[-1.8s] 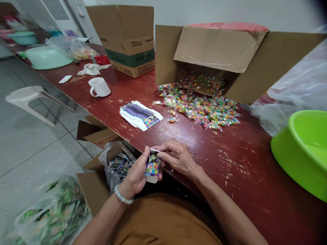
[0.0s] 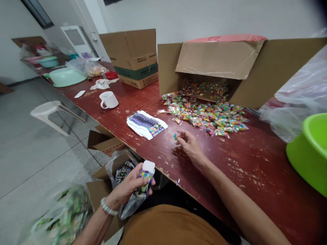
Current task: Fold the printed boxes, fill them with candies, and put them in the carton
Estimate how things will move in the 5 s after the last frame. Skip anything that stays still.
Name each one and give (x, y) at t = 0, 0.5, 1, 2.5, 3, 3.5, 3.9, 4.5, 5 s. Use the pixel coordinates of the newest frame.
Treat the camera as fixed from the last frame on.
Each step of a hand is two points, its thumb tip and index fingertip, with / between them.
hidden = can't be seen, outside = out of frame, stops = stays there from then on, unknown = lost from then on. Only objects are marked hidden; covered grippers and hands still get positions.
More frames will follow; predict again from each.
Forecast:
purple printed candy box: (146, 179) (158, 176) (156, 177) (159, 181) (156, 177) hidden hidden hidden hidden
purple printed candy box: hidden hidden hidden hidden (156, 129) (156, 129) (155, 130) (156, 152) (159, 167)
small clear candy packet: (176, 138) (160, 161) hidden hidden hidden hidden hidden hidden hidden
left hand: (152, 180)/(153, 172) (165, 176)/(164, 163) (155, 160)/(163, 157) (160, 158)/(169, 154) (155, 154)/(165, 154) (138, 165)/(134, 160) (150, 138)/(148, 127) (157, 150)/(163, 147) (173, 169)/(171, 171)
right hand: (177, 137)/(174, 133) (168, 162)/(165, 153) unknown

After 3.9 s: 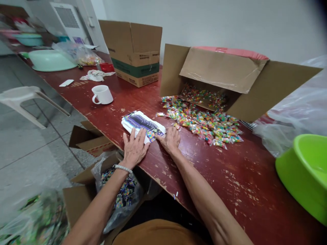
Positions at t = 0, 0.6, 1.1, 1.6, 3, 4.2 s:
purple printed candy box: (154, 134) (158, 163) (164, 183) (170, 180) (165, 186) (146, 213)
small clear candy packet: (176, 126) (176, 126) (176, 126) (176, 126) (176, 126) (188, 138)
left hand: (148, 142)/(146, 130) (161, 160)/(165, 156) (178, 186)/(174, 186) (170, 179)/(160, 160) (163, 163)/(169, 159) (148, 213)/(148, 202)
right hand: (157, 134)/(165, 130) (170, 145)/(170, 146) (171, 176)/(166, 168) (173, 169)/(175, 158) (169, 170)/(171, 172) (189, 141)/(184, 134)

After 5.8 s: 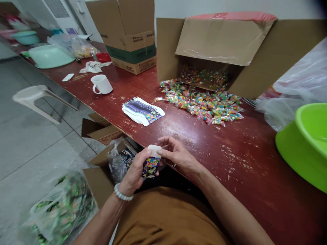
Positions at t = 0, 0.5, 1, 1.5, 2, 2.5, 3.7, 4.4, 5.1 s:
purple printed candy box: (151, 165) (153, 165) (150, 164) (132, 157) hidden hidden hidden hidden hidden
purple printed candy box: hidden hidden (152, 116) (152, 116) (150, 116) (153, 144) (157, 155) (156, 159) (162, 159)
left hand: (154, 148)/(160, 152) (148, 143)/(162, 142) (153, 145)/(161, 141) (130, 148)/(133, 142) (133, 136)/(130, 127) (155, 142)/(165, 146) (159, 150)/(156, 140) (154, 140)/(166, 145) (158, 139)/(168, 158)
right hand: (156, 151)/(157, 144) (156, 153)/(157, 157) (154, 155)/(153, 154) (160, 121)/(162, 116) (157, 115)/(163, 113) (165, 129)/(168, 128) (161, 143)/(160, 139) (161, 144)/(161, 146) (164, 145)/(163, 147)

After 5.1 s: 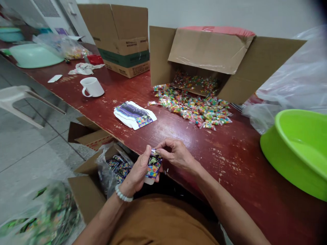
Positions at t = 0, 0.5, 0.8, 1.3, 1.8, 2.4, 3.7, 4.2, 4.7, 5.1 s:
purple printed candy box: (154, 165) (157, 172) (142, 189) (142, 168) (165, 164) (162, 172) (152, 172) (141, 167) (134, 169) hidden
small clear candy packet: hidden (211, 124) (207, 128) (201, 134) (170, 162) hidden hidden hidden hidden hidden
left hand: (151, 144)/(161, 164) (160, 162)/(160, 158) (143, 185)/(145, 179) (148, 166)/(150, 158) (166, 172)/(170, 160) (166, 162)/(171, 158) (157, 152)/(167, 148) (138, 148)/(144, 149) (127, 150)/(136, 151) (108, 150)/(108, 145)
right hand: (157, 151)/(156, 153) (189, 132)/(186, 126) (206, 131)/(206, 127) (204, 139)/(202, 139) (175, 161)/(169, 162) (163, 165)/(163, 149) (155, 168)/(154, 162) (141, 178)/(139, 152) (136, 182)/(126, 156) (146, 121)/(156, 115)

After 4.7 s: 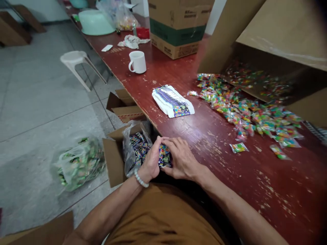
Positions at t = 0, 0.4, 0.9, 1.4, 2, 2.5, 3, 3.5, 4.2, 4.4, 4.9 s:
purple printed candy box: (181, 110) (181, 110) (182, 108) (189, 132) (204, 152) (202, 158) (203, 155) (202, 165) (200, 166) (204, 164) (200, 167)
left hand: (162, 135)/(169, 138) (142, 128)/(141, 123) (165, 117)/(165, 105) (184, 121)/(181, 127) (205, 141)/(201, 146) (210, 162)/(202, 161) (199, 153)/(189, 131) (200, 150)/(199, 148) (198, 140)/(207, 152) (199, 140)/(207, 163) (205, 149)/(205, 145)
right hand: (163, 168)/(159, 141) (183, 110)/(194, 107) (190, 108)/(194, 108) (201, 126)/(200, 125) (218, 138)/(215, 138) (211, 152)/(203, 139) (208, 145)/(208, 138) (206, 148)/(206, 149) (203, 150)/(199, 149) (206, 148)/(204, 148) (203, 157)/(200, 157)

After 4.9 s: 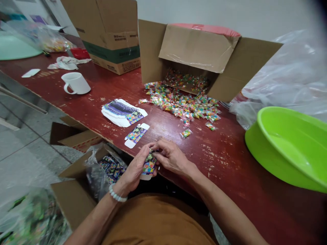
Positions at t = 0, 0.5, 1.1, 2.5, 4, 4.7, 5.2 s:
purple printed candy box: (149, 165) (131, 195) (140, 169) (136, 175) (133, 176) hidden hidden
purple printed candy box: (137, 134) (137, 134) (137, 134) (137, 134) (137, 134) (137, 133) (137, 150)
small clear candy packet: (186, 133) (185, 136) (143, 157) hidden hidden hidden hidden
left hand: (151, 147)/(158, 144) (133, 193)/(134, 183) (148, 171)/(148, 161) (140, 152)/(150, 152) (139, 152)/(144, 160) (138, 140)/(128, 135) (140, 156)/(139, 148)
right hand: (153, 154)/(151, 156) (185, 133)/(188, 132) (145, 156)/(146, 159) (141, 165)/(139, 164) (139, 173)/(133, 162) (139, 133)/(146, 125) (145, 135)/(148, 130)

